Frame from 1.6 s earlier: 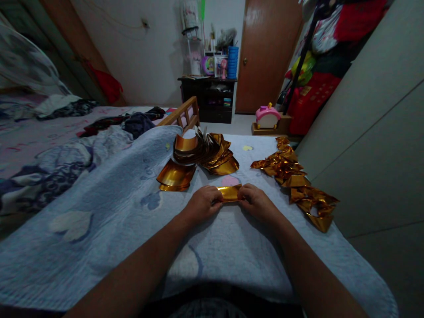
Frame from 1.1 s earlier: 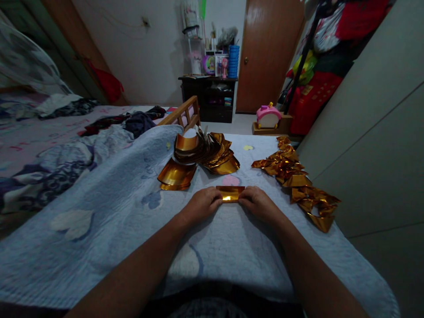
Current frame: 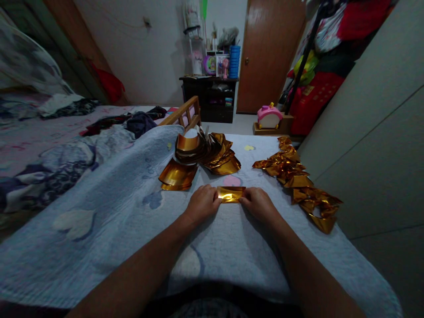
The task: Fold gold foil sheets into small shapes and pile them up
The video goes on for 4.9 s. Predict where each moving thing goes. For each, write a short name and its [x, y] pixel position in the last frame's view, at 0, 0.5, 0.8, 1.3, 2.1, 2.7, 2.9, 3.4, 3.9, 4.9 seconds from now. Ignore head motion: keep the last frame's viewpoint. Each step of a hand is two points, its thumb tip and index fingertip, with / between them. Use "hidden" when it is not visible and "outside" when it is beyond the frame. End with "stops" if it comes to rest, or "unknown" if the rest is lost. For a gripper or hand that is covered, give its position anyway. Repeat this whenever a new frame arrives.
left hand: [219, 197]/[217, 201] [219, 196]/[217, 200] [220, 197]/[217, 200] [222, 199]/[220, 201] [221, 196]/[218, 200] [220, 195]/[218, 199] [219, 197]/[218, 198] [221, 197]/[227, 198] [227, 201]/[233, 201] [220, 198]/[218, 196]
right hand: [242, 198]/[242, 202] [242, 197]/[242, 201] [242, 198]/[242, 201] [242, 198]/[242, 201] [243, 197]/[243, 202] [243, 198]/[243, 202] [243, 198]/[244, 202] [247, 198]/[244, 198] [235, 197]/[234, 199] [231, 197]/[236, 191]

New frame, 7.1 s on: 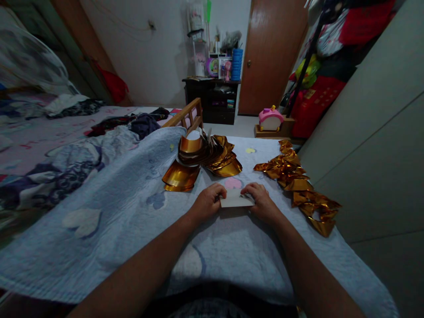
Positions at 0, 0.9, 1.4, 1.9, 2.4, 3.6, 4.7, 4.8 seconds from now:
gold foil sheet with white backing: [235, 200] [235, 196] [242, 192] [230, 187] [231, 193] [232, 204] [235, 200] [234, 200]
left hand: [220, 201]/[224, 200] [234, 202]/[236, 193] [227, 193]/[218, 186] [241, 206]/[239, 191] [234, 194]/[233, 192] [220, 198]/[225, 195] [236, 212]/[237, 205] [237, 218]/[237, 205]
right hand: [248, 204]/[240, 197] [242, 195]/[238, 194] [250, 186]/[248, 187] [239, 200]/[233, 193] [245, 188]/[246, 185] [245, 200]/[239, 199] [241, 208]/[237, 212] [240, 205]/[236, 210]

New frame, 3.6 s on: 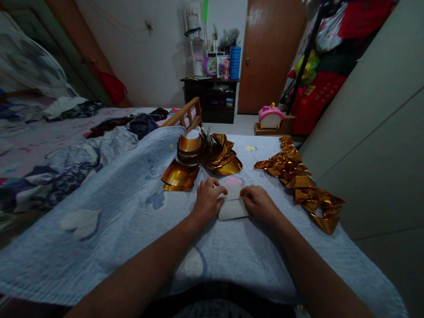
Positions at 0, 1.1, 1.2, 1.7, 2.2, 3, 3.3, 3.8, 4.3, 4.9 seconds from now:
gold foil sheet with white backing: [233, 202] [236, 198] [235, 198] [232, 196] [231, 196] [229, 189] [232, 187] stops
left hand: [220, 197]/[226, 194] [237, 211]/[238, 204] [238, 216]/[238, 204] [229, 199]/[229, 201] [224, 200]/[218, 189] [227, 199]/[220, 177] [230, 196]/[229, 190] stops
right hand: [246, 198]/[240, 197] [242, 206]/[238, 211] [241, 204]/[237, 209] [241, 200]/[242, 200] [241, 198]/[245, 190] [242, 197]/[245, 195] [244, 192]/[246, 190] [242, 193]/[244, 194] [242, 192]/[246, 195] [244, 191]/[247, 196]

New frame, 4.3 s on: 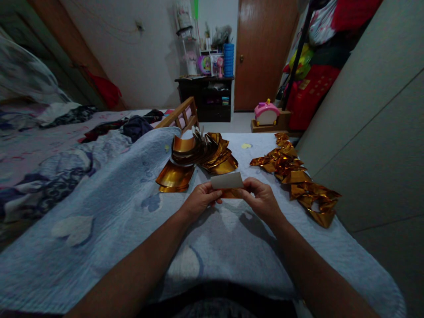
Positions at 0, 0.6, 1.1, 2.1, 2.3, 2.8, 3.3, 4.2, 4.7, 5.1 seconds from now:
gold foil sheet with white backing: [228, 185] [228, 185] [228, 184] [230, 190] [230, 190] [232, 189] [230, 190] [225, 193] [228, 193] [231, 193]
left hand: [225, 193]/[226, 187] [226, 194]/[226, 189] [224, 190]/[226, 184] [219, 195]/[222, 189] [219, 194]/[224, 185] [228, 203]/[234, 198] [230, 205]/[233, 200] [219, 199]/[220, 197] stops
right hand: [237, 190]/[241, 193] [238, 189]/[241, 193] [240, 185]/[241, 189] [240, 191]/[240, 192] [240, 191]/[240, 192] [240, 189]/[242, 188] [237, 192]/[231, 193] [223, 196]/[231, 193] [232, 197]/[239, 190] [244, 195]/[251, 186]

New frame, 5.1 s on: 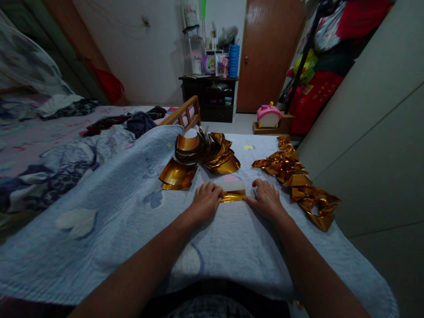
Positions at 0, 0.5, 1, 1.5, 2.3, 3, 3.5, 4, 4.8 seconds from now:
left hand: [220, 199]/[222, 197] [228, 202]/[233, 199] [228, 199]/[230, 197] [225, 197]/[227, 198] [223, 197]/[227, 195] [222, 197]/[225, 196] [221, 195]/[225, 195] [219, 193]/[225, 192] [225, 201]/[229, 200]
right hand: [245, 196]/[252, 187] [245, 194]/[242, 192] [237, 195]/[234, 195] [234, 196]/[232, 196] [243, 194]/[240, 194] [244, 193]/[240, 193] [244, 193]/[240, 193] [243, 194]/[241, 195] [238, 203]/[233, 205]

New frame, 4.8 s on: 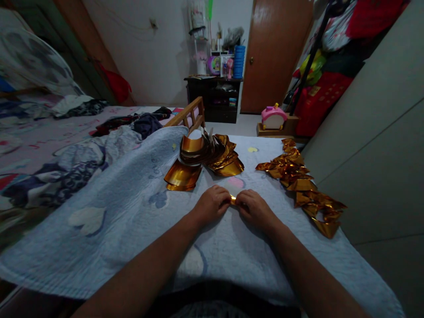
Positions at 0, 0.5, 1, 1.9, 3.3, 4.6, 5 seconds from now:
right hand: [241, 206]/[237, 208] [241, 208]/[240, 210] [238, 208]/[236, 210] [239, 203]/[239, 206] [237, 200]/[240, 203] [234, 201]/[239, 199] [236, 202]/[240, 196]

